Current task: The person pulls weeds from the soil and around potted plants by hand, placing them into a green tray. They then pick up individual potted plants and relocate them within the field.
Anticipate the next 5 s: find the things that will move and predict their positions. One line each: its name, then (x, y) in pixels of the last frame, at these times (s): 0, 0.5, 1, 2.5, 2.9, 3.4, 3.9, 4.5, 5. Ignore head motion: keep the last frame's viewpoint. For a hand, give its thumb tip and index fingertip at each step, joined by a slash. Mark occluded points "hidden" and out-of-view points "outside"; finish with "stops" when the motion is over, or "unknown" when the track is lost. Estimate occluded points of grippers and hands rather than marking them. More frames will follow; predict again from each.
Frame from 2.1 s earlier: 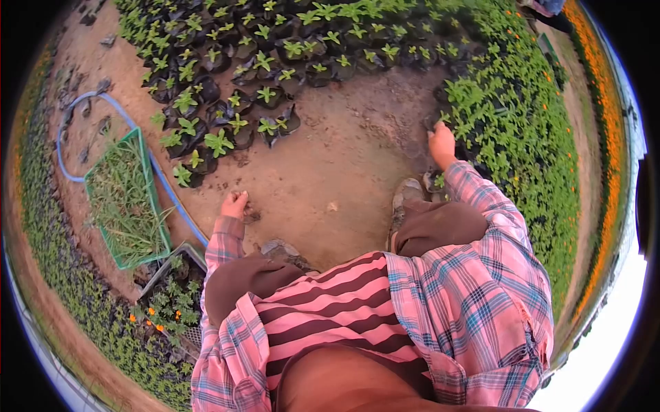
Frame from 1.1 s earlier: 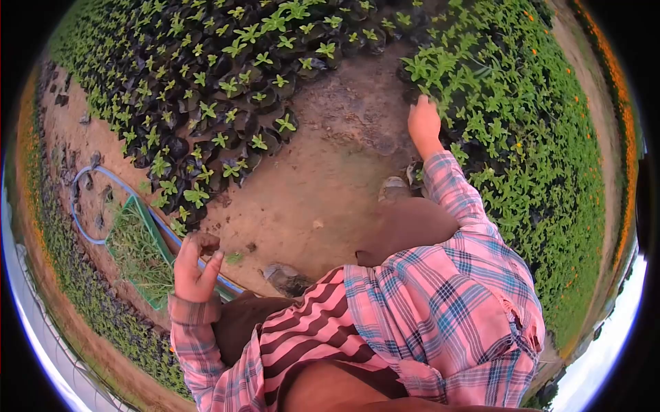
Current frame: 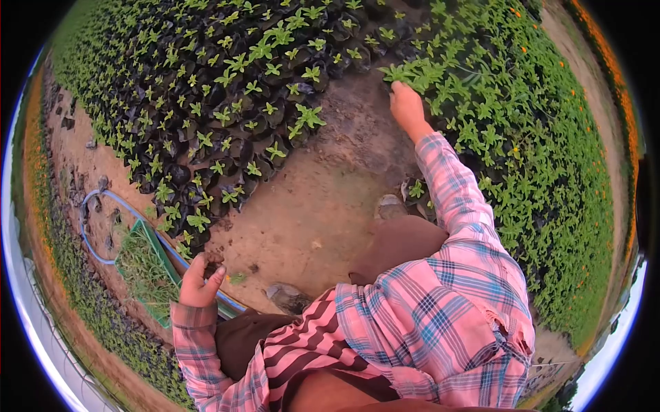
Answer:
leafy seedling in black bag: (400, 78) (329, 97) stops
leafy seedling in black bag: hidden (416, 74) (394, 67) (379, 74) stops
small seedling in black bag: hidden hidden hidden (423, 64) (408, 40) (226, 252) (199, 269) stops
green seedling in black bag: hidden hidden hidden hidden (417, 61) (250, 260) (230, 272) (224, 229) (226, 229)
left hand: (224, 269)/(218, 260) (223, 267)/(218, 261) (225, 261)/(222, 255) (245, 227)/(241, 222) (208, 210)/(211, 203) (198, 276)/(201, 274) (195, 275)/(206, 269) (259, 270)/(249, 258) (264, 301)/(261, 291)
right hand: (394, 93)/(394, 90) (403, 90)/(405, 76) (391, 86)/(388, 82) (433, 66)/(433, 63) (425, 54)/(417, 47) (237, 248)/(230, 251) (222, 267)/(216, 265) (230, 240)/(223, 235) (415, 209)/(421, 195)

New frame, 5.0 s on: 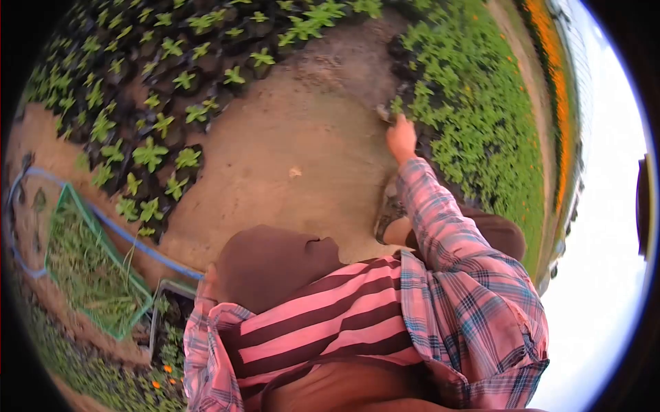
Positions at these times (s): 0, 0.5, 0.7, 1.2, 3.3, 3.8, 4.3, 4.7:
pair of seedlings in black bags: (392, 109) (260, 112) (225, 148) (234, 130) stops
muddy black bag of soil: hidden hidden hidden (417, 174) (370, 121) (222, 98) hidden hidden
left hand: (230, 265)/(224, 254) (259, 180)/(248, 172) (267, 172)/(261, 159) (253, 155)/(245, 148) (273, 138)/(271, 138) (289, 150)/(280, 140) (283, 152)/(278, 143) (241, 178)/(227, 180)
right hand: (394, 129)/(397, 116) (270, 131)/(267, 123) (246, 147)/(240, 138) (410, 168)/(424, 172) (365, 108)/(360, 107) (231, 75)/(221, 86) (129, 190)/(96, 168) (408, 113)/(409, 113)

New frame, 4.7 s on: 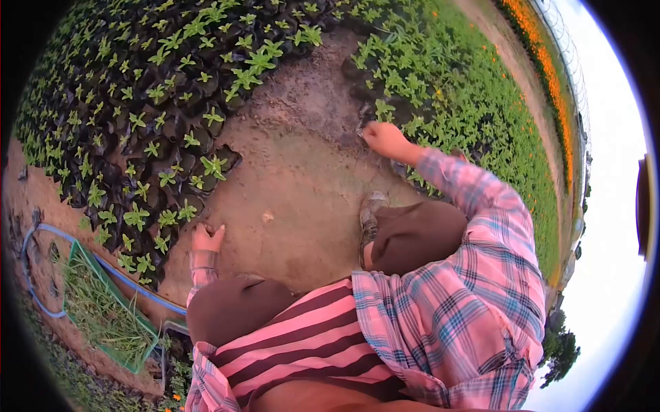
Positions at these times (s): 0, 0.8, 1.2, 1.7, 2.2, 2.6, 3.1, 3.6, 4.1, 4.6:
leafy seedling in black bag: (379, 113) (377, 120) (246, 119) stops
pair of tiny seedlings in black bags: hidden hidden hidden (363, 90) (279, 88) stops
pair of seedlings in black bags: hidden hidden hidden hidden hidden (362, 67) (322, 62) stops
pair of leafy seedlings in black bags: hidden hidden hidden hidden hidden hidden (375, 47) (366, 53) (294, 99) (178, 272)
left hand: (220, 228)/(209, 231) (228, 231)/(199, 217) (227, 233)/(201, 218) (227, 234)/(201, 222) (229, 232)/(204, 222) (222, 233)/(202, 222) (227, 232)/(204, 220) (229, 230)/(205, 222) (225, 227)/(205, 235) (252, 308)/(240, 308)
right hand: (365, 138)/(367, 138) (369, 139)/(372, 134) (271, 137)/(267, 134) (367, 97)/(370, 90) (299, 99)/(294, 96) (366, 78)/(369, 71) (334, 72)/(331, 67) (370, 66)/(370, 61) (314, 112)/(316, 108) (194, 280)/(187, 276)

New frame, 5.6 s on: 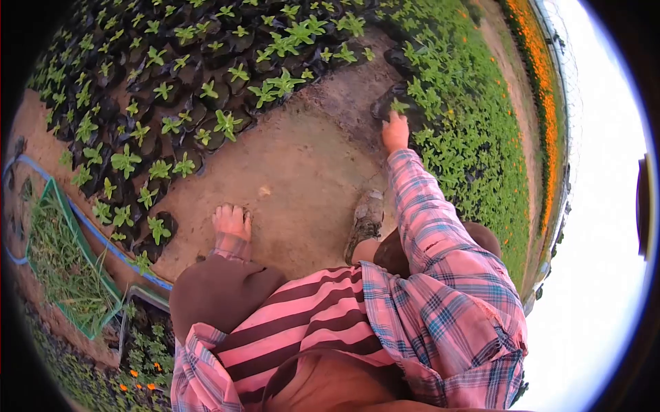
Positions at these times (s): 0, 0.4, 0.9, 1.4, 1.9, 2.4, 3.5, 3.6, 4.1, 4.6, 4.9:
green seedling in black bag: (392, 106) (269, 133) (199, 188) (197, 188) (197, 188) (197, 188) hidden hidden hidden hidden hidden
leafy seedling in black bag: hidden hidden hidden (410, 89) (347, 95) (233, 160) stops
leafy seedling in black bag: hidden hidden hidden hidden hidden hidden (389, 63) (359, 84) (277, 142) stops
tall seedling in black bag: hidden hidden hidden hidden hidden hidden hidden hidden hidden (414, 89) (389, 82)
left hand: (248, 215)/(241, 212) (252, 215)/(241, 209) (251, 227)/(240, 218) (233, 231)/(224, 229) (238, 230)/(227, 227) (238, 235)/(228, 231) stops
right hand: (385, 123)/(390, 112) (276, 156)/(280, 149) (246, 192)/(240, 186) (404, 103)/(412, 93) (347, 116)/(354, 113) (261, 178)/(248, 171) (386, 74)/(388, 75) (360, 100)/(363, 101) (334, 114)/(327, 103) (412, 96)/(415, 93) (382, 94)/(384, 91)

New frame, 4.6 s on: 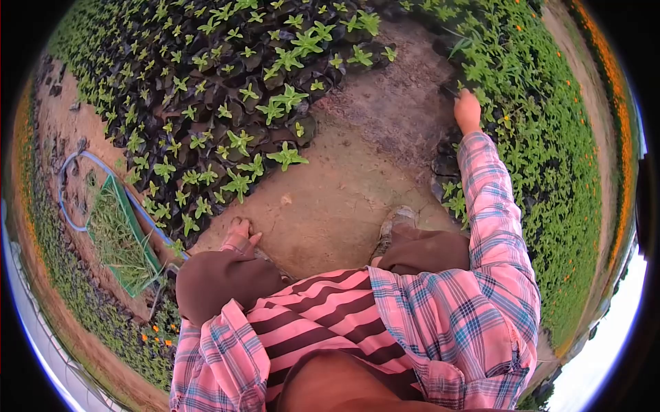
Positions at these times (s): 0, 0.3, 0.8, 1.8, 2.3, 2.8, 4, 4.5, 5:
tall seedling in black bag: (459, 91) (412, 85) (357, 99) stops
pair of tiny seedlings in black bags: hidden hidden hidden (417, 4) (401, 6) (401, 27) stops
left hand: (259, 236)/(250, 231) (260, 237)/(251, 231) (241, 252)/(248, 235) (398, 141)/(394, 121) (389, 150)/(384, 125) (388, 152)/(384, 129) (386, 135)/(387, 129) stops
right hand: (456, 98)/(460, 95) (402, 100)/(406, 96) (439, 87)/(440, 79) (419, 64)/(420, 56) (410, 5)/(409, 6) (419, 15)/(421, 16) outside outside outside

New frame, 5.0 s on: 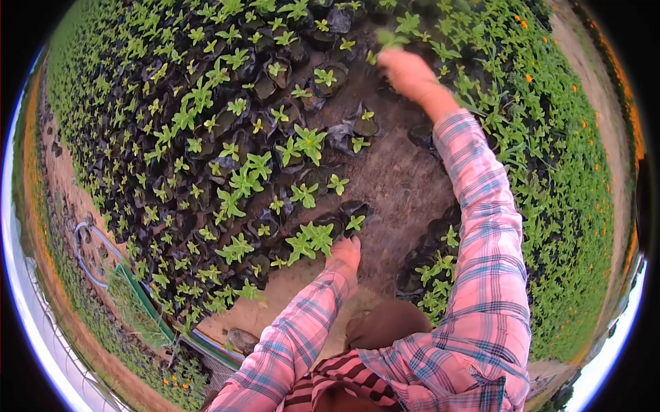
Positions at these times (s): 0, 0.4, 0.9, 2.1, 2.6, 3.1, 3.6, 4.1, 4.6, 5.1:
green seedling in black bag: (384, 46) (374, 61) stops
leafy seedling in black bag: (407, 26) (405, 29) (382, 15) hidden hidden hidden hidden hidden hidden hidden
left hand: (351, 251)/(350, 242) (351, 246)/(351, 240) (351, 250)/(351, 245) (352, 251)/(354, 241) (351, 249)/(351, 242) (350, 248)/(352, 240) (351, 248)/(353, 239) (349, 248)/(351, 237) (351, 246)/(351, 240) (353, 268)/(347, 241)
right hand: (387, 67)/(381, 64) (411, 47)/(409, 35) (385, 39)/(385, 34) (335, 17)/(337, 15) (378, 14)/(384, 7) outside (330, 19)/(330, 19) (342, 21)/(346, 22) (426, 42)/(424, 40) (390, 129)/(390, 119)

